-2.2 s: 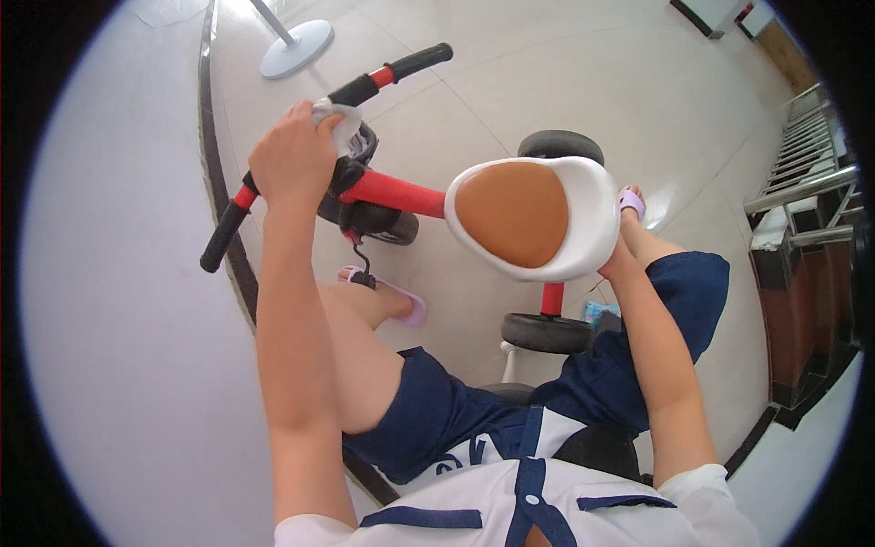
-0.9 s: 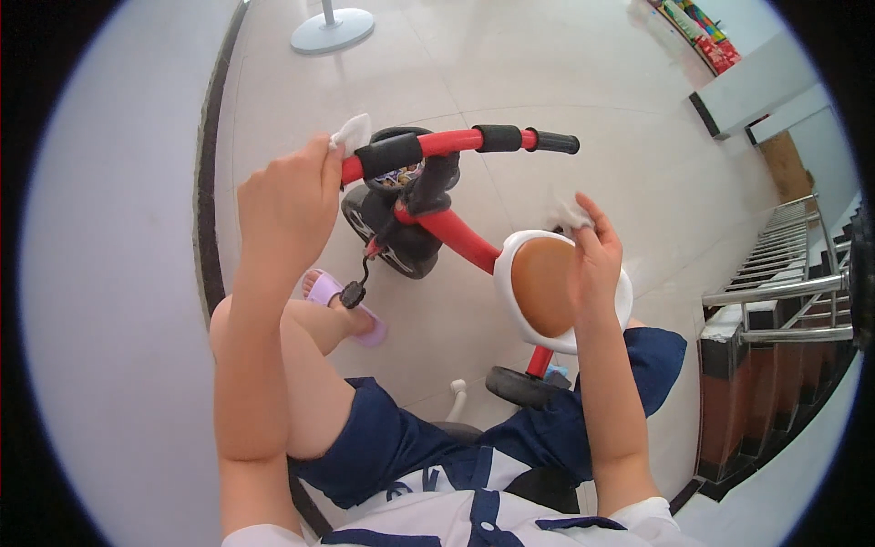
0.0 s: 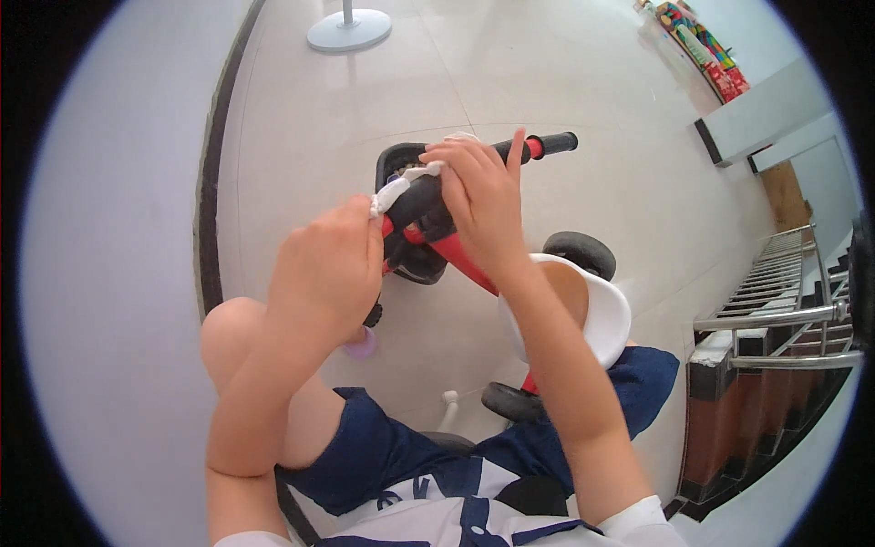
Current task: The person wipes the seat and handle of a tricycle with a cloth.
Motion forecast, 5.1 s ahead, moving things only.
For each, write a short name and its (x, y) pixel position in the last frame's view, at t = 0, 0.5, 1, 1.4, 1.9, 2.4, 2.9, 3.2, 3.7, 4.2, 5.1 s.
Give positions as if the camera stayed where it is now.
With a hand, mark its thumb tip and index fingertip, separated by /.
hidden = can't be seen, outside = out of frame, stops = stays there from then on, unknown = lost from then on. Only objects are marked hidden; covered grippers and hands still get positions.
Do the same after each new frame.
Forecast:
red tricycle with brown and white seat: (458, 257) (470, 263) (473, 262) (478, 265) (492, 279) (489, 279) (482, 264) (436, 240) (409, 222) (413, 225) (488, 266)
small crumpled white wipe: (387, 196) (389, 195) (375, 196) (374, 190) (378, 218) (351, 202) (328, 189) (294, 160) hidden hidden (355, 210)
larger white wiping cloth: (444, 153) (477, 159) (469, 167) (420, 160) (480, 172) (415, 159) (467, 205) (644, 380) hidden hidden (654, 321)
left hand: (371, 218)/(359, 232) (374, 215)/(362, 235) (364, 213)/(354, 229) (361, 213)/(351, 230) (379, 239)/(367, 253) (354, 220)/(346, 242) (353, 225)/(322, 226) (321, 184)/(296, 191) (303, 177)/(277, 187) (299, 182)/(277, 193) (370, 237)/(343, 248)
right hand: (449, 166)/(433, 158) (495, 178)/(480, 149) (481, 171)/(469, 153) (436, 184)/(432, 168) (492, 174)/(489, 157) (431, 192)/(428, 174) (484, 216)/(478, 206) (682, 359)/(662, 362) (513, 410)/(517, 399) (522, 421)/(522, 413) (676, 315)/(676, 291)

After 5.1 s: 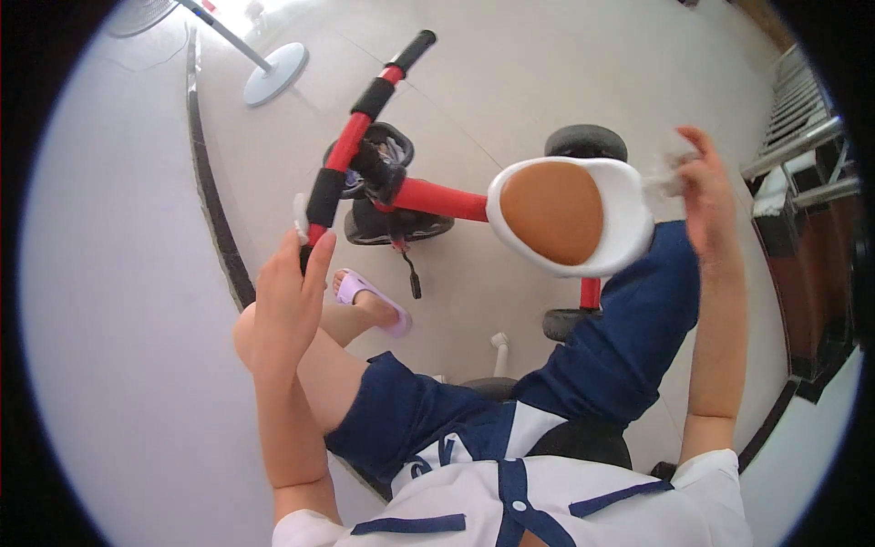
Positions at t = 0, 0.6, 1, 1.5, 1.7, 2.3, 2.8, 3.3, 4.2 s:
red tricycle with brown and white seat: (444, 202) (397, 202) (387, 198) (409, 202) (411, 201) (432, 201) stops
small crumpled white wipe: (299, 219) (311, 211) (309, 213) (304, 218) (295, 220) (304, 251) (290, 247) (304, 245) (308, 239)
larger white wiping cloth: (664, 179) (329, 149) (317, 174) (372, 151) (366, 164) hidden hidden hidden hidden
left hand: (319, 233)/(309, 252) (307, 226)/(320, 250) (308, 233)/(317, 253) (302, 234)/(318, 257) (291, 231)/(301, 237) (301, 249)/(295, 254) (297, 229)/(312, 246) (314, 244)/(302, 260) (324, 234)/(320, 267)
right hand: (685, 162)/(672, 134) (349, 132)/(346, 130) (325, 162)/(323, 166) (320, 187)/(304, 190) (356, 198)/(322, 191) (329, 142)/(319, 142) (329, 138)/(323, 137) (335, 132)/(327, 133) (333, 137)/(332, 137)

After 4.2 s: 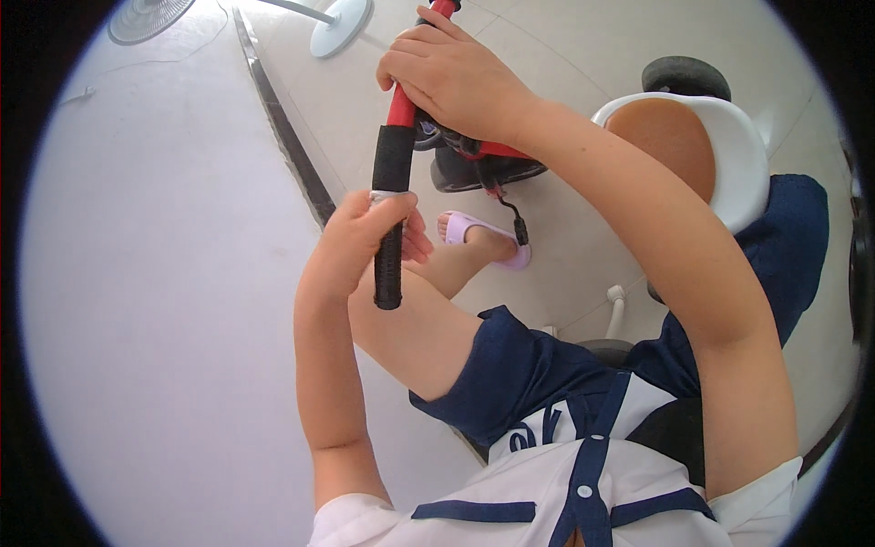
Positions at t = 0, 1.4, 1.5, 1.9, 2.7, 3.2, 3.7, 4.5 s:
red tricycle with brown and white seat: (530, 150) (533, 142) (538, 140) (529, 135) (517, 138) (522, 138) stops
small crumpled white wipe: (387, 198) (399, 213) (398, 217) (405, 213) stops
larger white wiping cloth: hidden hidden (447, 88) (440, 53) outside (407, 4) (488, 28) hidden
left hand: (405, 192)/(404, 228) (413, 197)/(387, 185) (411, 202)/(387, 186) (415, 207)/(389, 186) (420, 210)/(393, 181) (418, 211)/(389, 181) (411, 208)/(388, 180) (420, 209)/(391, 179)
right hand: (400, 82)/(398, 82) (408, 102)/(382, 104) (405, 134)/(372, 135) (416, 96)/(384, 87) (451, 8)/(422, 0) (445, 16)/(409, 7) (495, 24)/(475, 9) (434, 10)/(415, 19)

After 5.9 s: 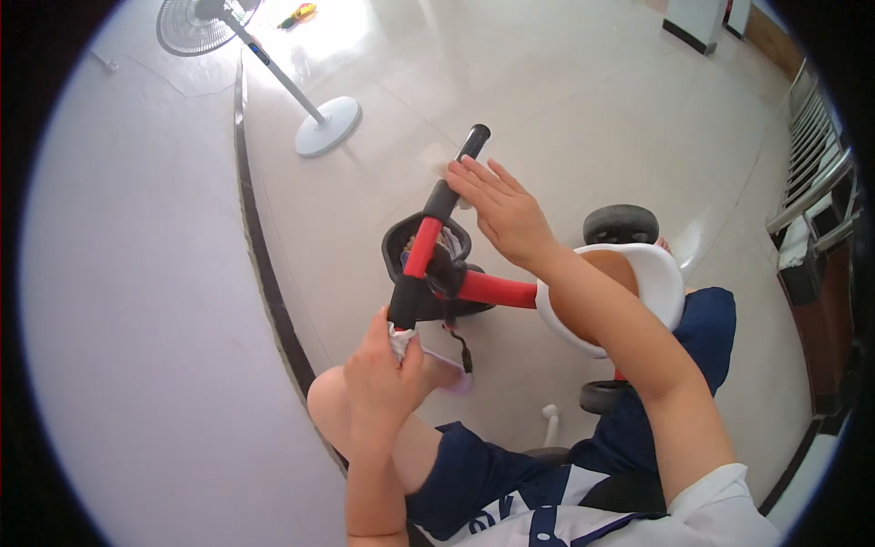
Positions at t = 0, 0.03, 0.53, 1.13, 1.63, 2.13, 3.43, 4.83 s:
larger white wiping cloth: (451, 178) (450, 176) (457, 191) (459, 186) (431, 182) (470, 197) (500, 236) hidden
right hand: (478, 201)/(451, 177) (481, 201)/(453, 177) (456, 191)/(443, 179) (466, 191)/(446, 185) (443, 175)/(446, 174) (485, 200)/(473, 190) (500, 239)/(491, 218) (461, 241)/(425, 224)

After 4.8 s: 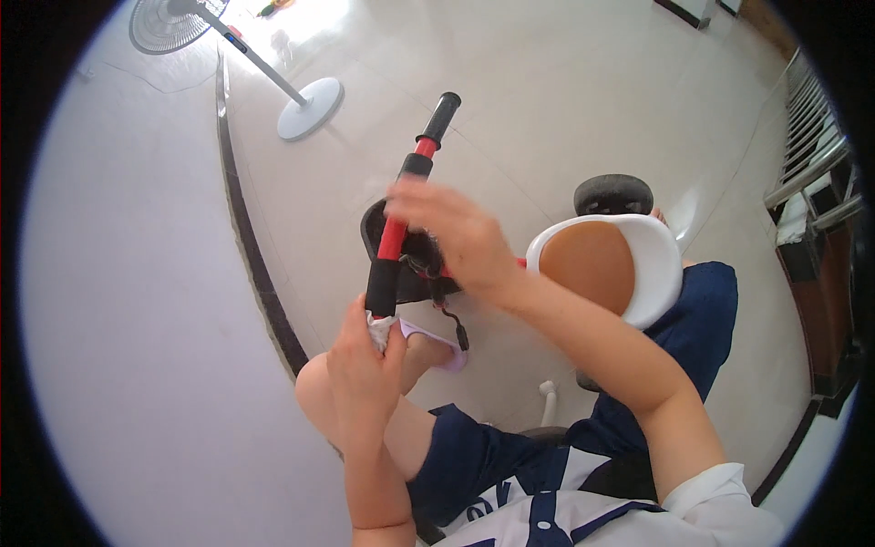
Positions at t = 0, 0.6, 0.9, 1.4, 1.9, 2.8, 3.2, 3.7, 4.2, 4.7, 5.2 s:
larger white wiping cloth: hidden hidden hidden hidden (474, 131) (464, 124) (461, 143) (424, 115) (435, 114) (414, 134) (430, 116)
right hand: (438, 217)/(398, 201) (457, 119)/(445, 119) (449, 143)/(430, 141) (467, 130)/(438, 130) (477, 138)/(462, 119) (457, 116)/(450, 114) (464, 146)/(451, 147) (423, 145)/(417, 120) (445, 104)/(433, 109) (426, 132)/(419, 145) (430, 104)/(420, 112)

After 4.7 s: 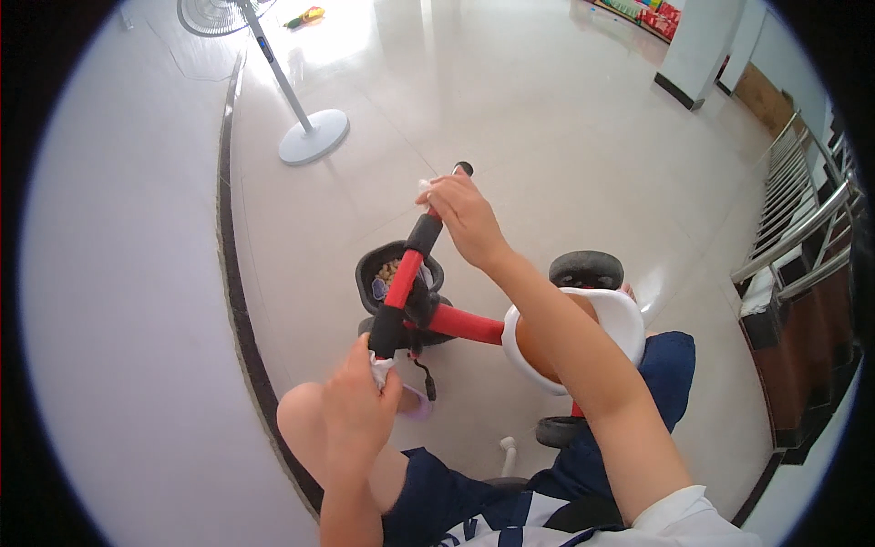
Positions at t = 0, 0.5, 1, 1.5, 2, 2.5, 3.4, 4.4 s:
larger white wiping cloth: (428, 191) (442, 176) (449, 166) (407, 229) (361, 294) (371, 260) (377, 263) (373, 279)
left hand: (388, 370)/(370, 338) (390, 365)/(371, 332) (391, 366)/(375, 333) (396, 369)/(376, 335) (392, 374)/(369, 341) (391, 369)/(373, 338) (391, 367)/(371, 339) (377, 370)/(352, 354)
right hand: (440, 192)/(430, 202) (445, 165)/(432, 169) (447, 186)/(436, 170) (420, 223)/(418, 223) (393, 297)/(379, 297) (400, 288)/(378, 273) (408, 295)/(389, 286) (392, 291)/(385, 287)

